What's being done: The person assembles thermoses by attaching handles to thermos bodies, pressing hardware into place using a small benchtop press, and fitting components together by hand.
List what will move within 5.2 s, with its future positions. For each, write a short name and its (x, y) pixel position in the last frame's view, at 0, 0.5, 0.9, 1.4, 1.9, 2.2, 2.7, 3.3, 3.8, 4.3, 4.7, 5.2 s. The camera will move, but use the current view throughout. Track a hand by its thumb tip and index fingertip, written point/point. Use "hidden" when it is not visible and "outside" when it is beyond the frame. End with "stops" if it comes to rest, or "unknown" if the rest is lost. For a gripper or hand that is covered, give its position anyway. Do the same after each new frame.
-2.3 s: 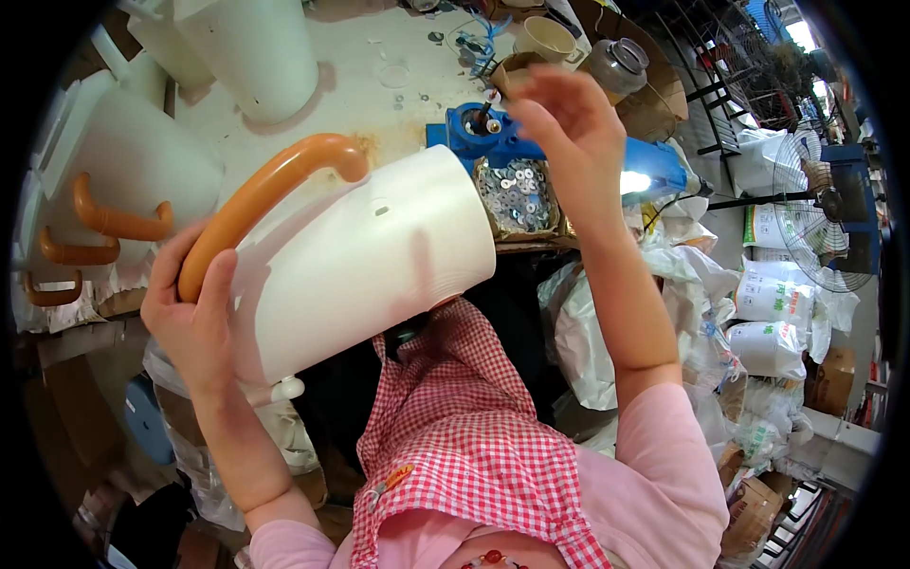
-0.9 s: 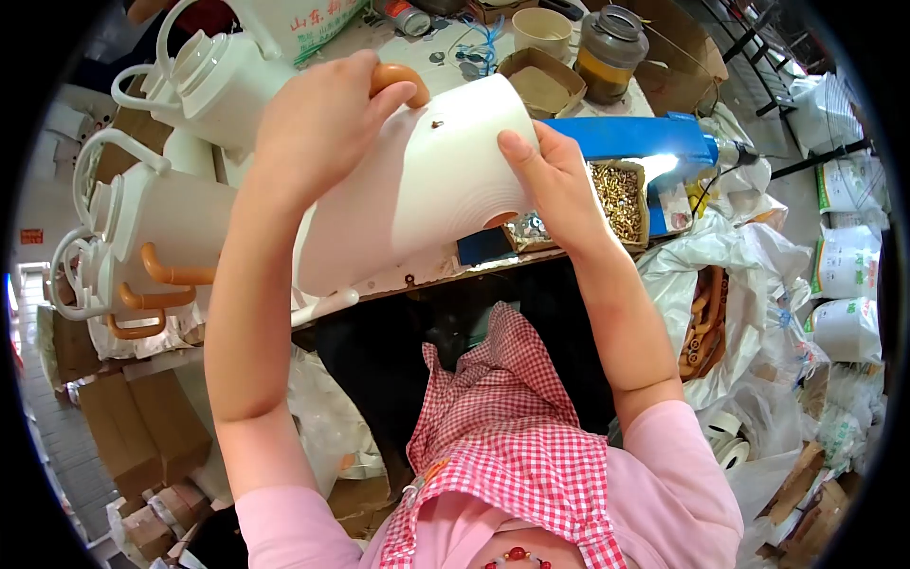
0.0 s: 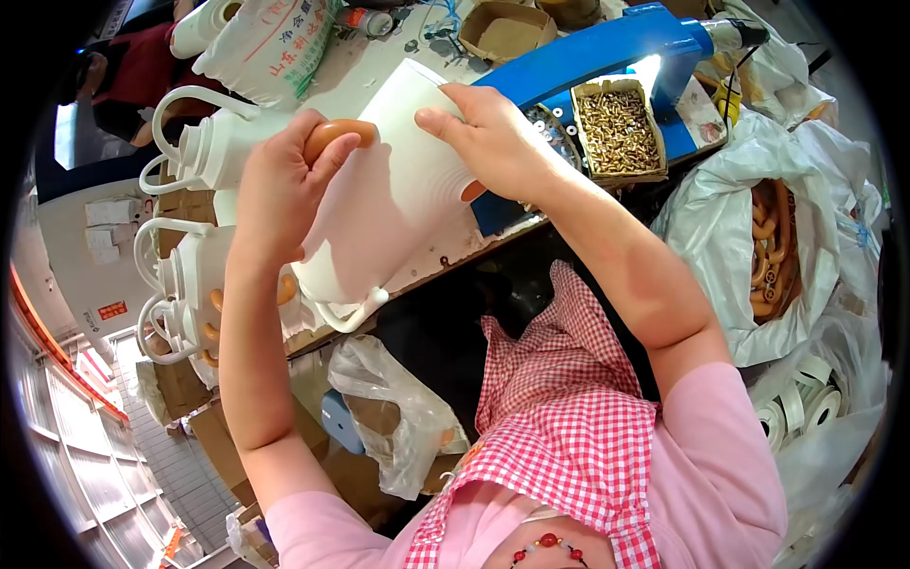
white thermos body: (387, 192) (389, 186) (389, 207) (383, 316) (560, 362) (546, 341) (498, 375) (504, 375) (508, 390) (444, 424) (235, 303) (251, 269)
orange handle: (327, 137) (331, 135) (325, 143) (300, 334) (491, 436) (481, 407) (438, 454) (474, 450) (496, 469) (413, 483) (205, 418) (265, 292)
white threaded base cap: hidden hidden hidden hidden (818, 407) (821, 287) (649, 246) (640, 252) (667, 292) (653, 382) (437, 323) (322, 286)
left hand: (352, 136)/(336, 142) (364, 139)/(340, 144) (348, 138)/(342, 136) (318, 322)/(320, 306) (538, 436)/(523, 401) (492, 423)/(482, 379) (475, 457)/(456, 427) (508, 457)/(486, 427) (527, 472)/(511, 444) (476, 474)/(472, 452) (292, 430)/(261, 421) (267, 317)/(249, 327)
right hand: (420, 112)/(429, 115) (421, 112)/(436, 124) (421, 148)/(421, 126) (808, 352)/(823, 349) (800, 407)/(819, 396) (822, 376)/(854, 337) (617, 397)/(625, 312) (592, 368)/(592, 313) (672, 207)/(627, 213) (462, 481)/(431, 385) (344, 334)/(333, 327) (286, 308)/(284, 299)

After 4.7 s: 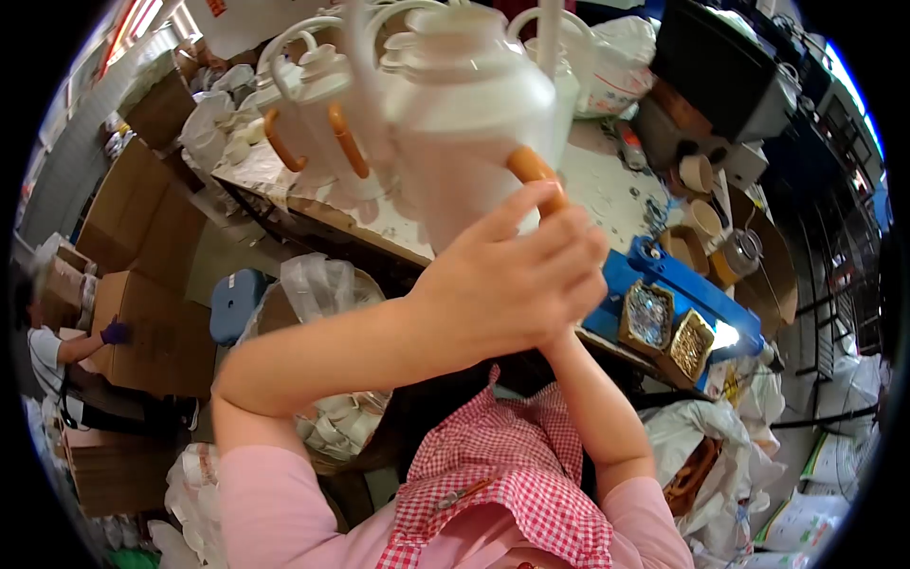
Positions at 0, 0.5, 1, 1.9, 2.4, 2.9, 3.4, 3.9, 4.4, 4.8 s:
white thermos body: (469, 149) (412, 136) (402, 147) stops
orange handle: (540, 182) (442, 168) (417, 162) stops
white threaded base cap: (526, 339) (420, 216) (431, 205) stops
white thermos body: (562, 100) (562, 100) (497, 89) (535, 386) (558, 389) (560, 400) (559, 383) (548, 368) stops
small brass screw: hidden hidden hidden hidden hidden (688, 342) (683, 259) (659, 233) stops
left hand: (552, 293)/(577, 262) (403, 177)/(364, 158) (449, 205)/(409, 171) (385, 309)/(371, 280) (456, 318)/(465, 306) (460, 313)/(467, 305) (462, 324)/(470, 308) (464, 327)/(473, 307) stops
right hand: (512, 276)/(514, 263) (429, 196)/(437, 190) (527, 59)/(543, 46) (513, 422)/(534, 346) (680, 352)/(683, 352) (692, 348)/(694, 345) (691, 266)/(694, 261) (666, 233)/(668, 227) (665, 232)/(665, 227) (669, 263)/(667, 259)

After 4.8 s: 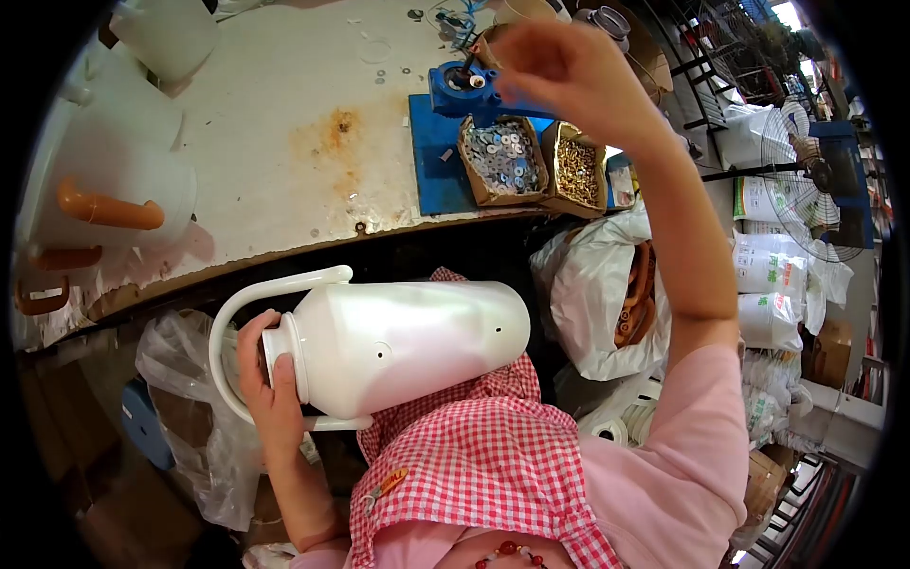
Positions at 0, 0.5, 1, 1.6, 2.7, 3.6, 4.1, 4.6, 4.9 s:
white thermos body: (405, 341) (408, 334) (407, 331) (368, 320) (523, 91) (543, 102) (554, 112) (542, 108) (554, 110)
orange handle: hidden hidden hidden hidden hidden hidden hidden (666, 278) (686, 281)
small metal washer: hidden (490, 157) (513, 135) (471, 41) hidden hidden hidden hidden hidden
left hand: (281, 352)/(272, 316) (287, 347)/(275, 307) (284, 344)/(274, 309) (219, 375)/(213, 343) (342, 64)/(359, 59) (351, 70)/(351, 54) (504, 60)/(479, 25) (497, 55)/(474, 24) (493, 57)/(477, 23)
right hand: (512, 92)/(506, 86) (498, 160)/(495, 151) (526, 139)/(521, 130) (491, 59)/(493, 55) (649, 128)/(642, 112) (643, 125)/(632, 116) (639, 262)/(645, 263) (665, 281)/(673, 279) (680, 278)/(694, 274)

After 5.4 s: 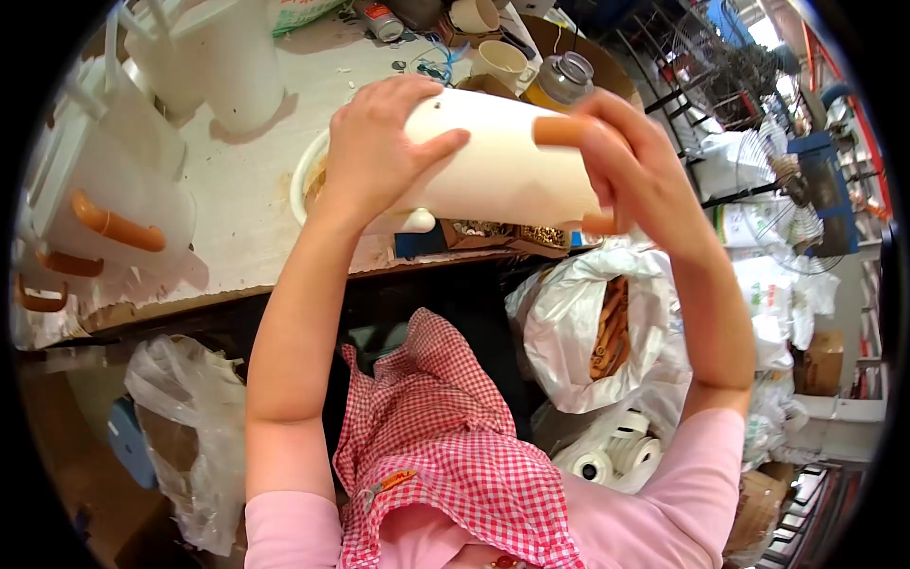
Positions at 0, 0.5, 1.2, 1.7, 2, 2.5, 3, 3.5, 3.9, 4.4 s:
white thermos body: (476, 156) (455, 174) (449, 150) (441, 142) (466, 154) (528, 152) (468, 152) (282, 328) (276, 346) (281, 344)
orange handle: (590, 156) (520, 136) (476, 100) (454, 96) (450, 91) (554, 83) (435, 21) (221, 246) (228, 264) (238, 266)
left hand: (455, 132)/(435, 86) (450, 136)/(422, 95) (452, 135)/(421, 88) (448, 138)/(421, 89) (447, 134)/(431, 86) (529, 77)/(500, 65) (389, 29)/(362, 44) (204, 276)/(186, 269) (220, 295)/(200, 287) (232, 294)/(207, 284)
right hand: (577, 133)/(566, 145) (444, 72)/(459, 99) (421, 95)/(463, 91) (422, 97)/(465, 95) (432, 66)/(463, 69) (617, 156)/(596, 150) (591, 206)/(584, 208) (535, 203)/(533, 189) (527, 201)/(524, 188) (537, 197)/(535, 185)

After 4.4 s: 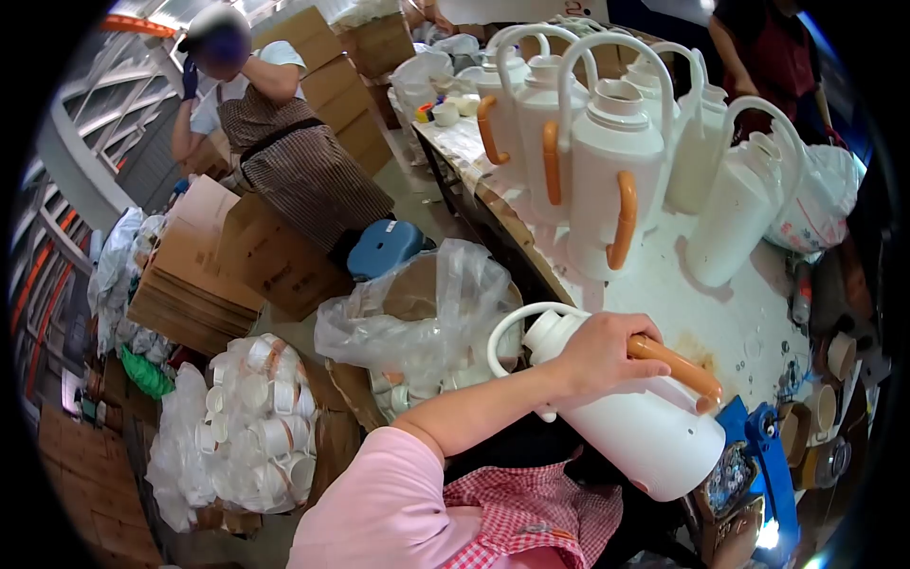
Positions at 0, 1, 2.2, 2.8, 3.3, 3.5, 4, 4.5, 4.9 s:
white thermos body: (637, 417) (664, 422) (652, 429) (660, 425) (657, 415) (714, 402) (770, 413) (762, 414) (754, 431)
orange handle: (675, 367) (671, 362) (664, 356) (671, 360) (670, 341) (708, 311) (793, 340) (798, 358) (803, 382)
small metal washer: hidden hidden (718, 468) (797, 412) (788, 416) hidden hidden hidden hidden
left hand: (659, 371)/(651, 346) (650, 358)/(638, 331) (639, 345)/(626, 320) (648, 347)/(637, 328) (645, 330)/(633, 308) (682, 300)/(670, 279) (778, 328)/(773, 309) (792, 366)/(783, 343) (804, 400)/(797, 384)
right hand: (741, 518)/(749, 510) (790, 416)/(789, 410) (719, 477)/(721, 472) (789, 429)/(795, 425) (786, 443)/(790, 440) (757, 451)/(750, 434) (785, 457)/(786, 438) stops

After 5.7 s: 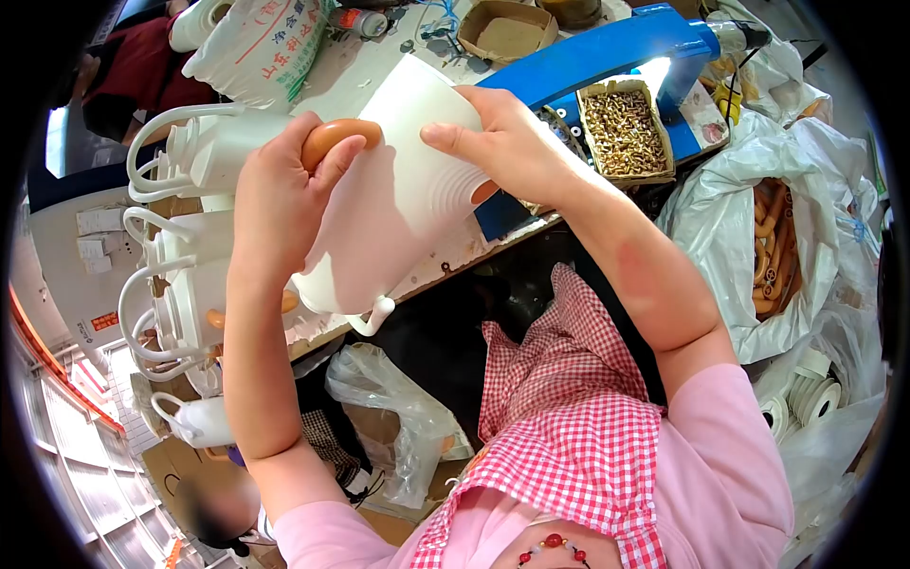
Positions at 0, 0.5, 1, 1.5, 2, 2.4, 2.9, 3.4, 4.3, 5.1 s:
white thermos body: (391, 192) (406, 194) (372, 258) (615, 355) (584, 386) (539, 390) (499, 378) (394, 467) (404, 485) outside
orange handle: (330, 137) (330, 137) (271, 269) (524, 387) (518, 413) (514, 431) (527, 425) (373, 470) (400, 488) outside
white threaded base cap: hidden hidden (795, 463) (780, 411) (680, 379) (590, 391) (485, 410) (370, 484) (389, 434) (396, 564)
left hand: (361, 139)/(332, 147) (351, 139)/(333, 141) (293, 239)/(292, 210) (533, 402)/(535, 363) (516, 430)/(512, 398) (518, 450)/(508, 421) (522, 444)/(504, 416) (388, 482)/(351, 460) (407, 498)/(399, 496) outside
right hand: (424, 127)/(420, 115) (429, 137)/(438, 117) (789, 307)/(806, 294) (768, 415)/(774, 412) (686, 408)/(727, 340) (630, 413)/(645, 335) (591, 335)/(591, 294) (581, 179)/(527, 172) (448, 364)/(448, 352) (408, 366)/(401, 356)

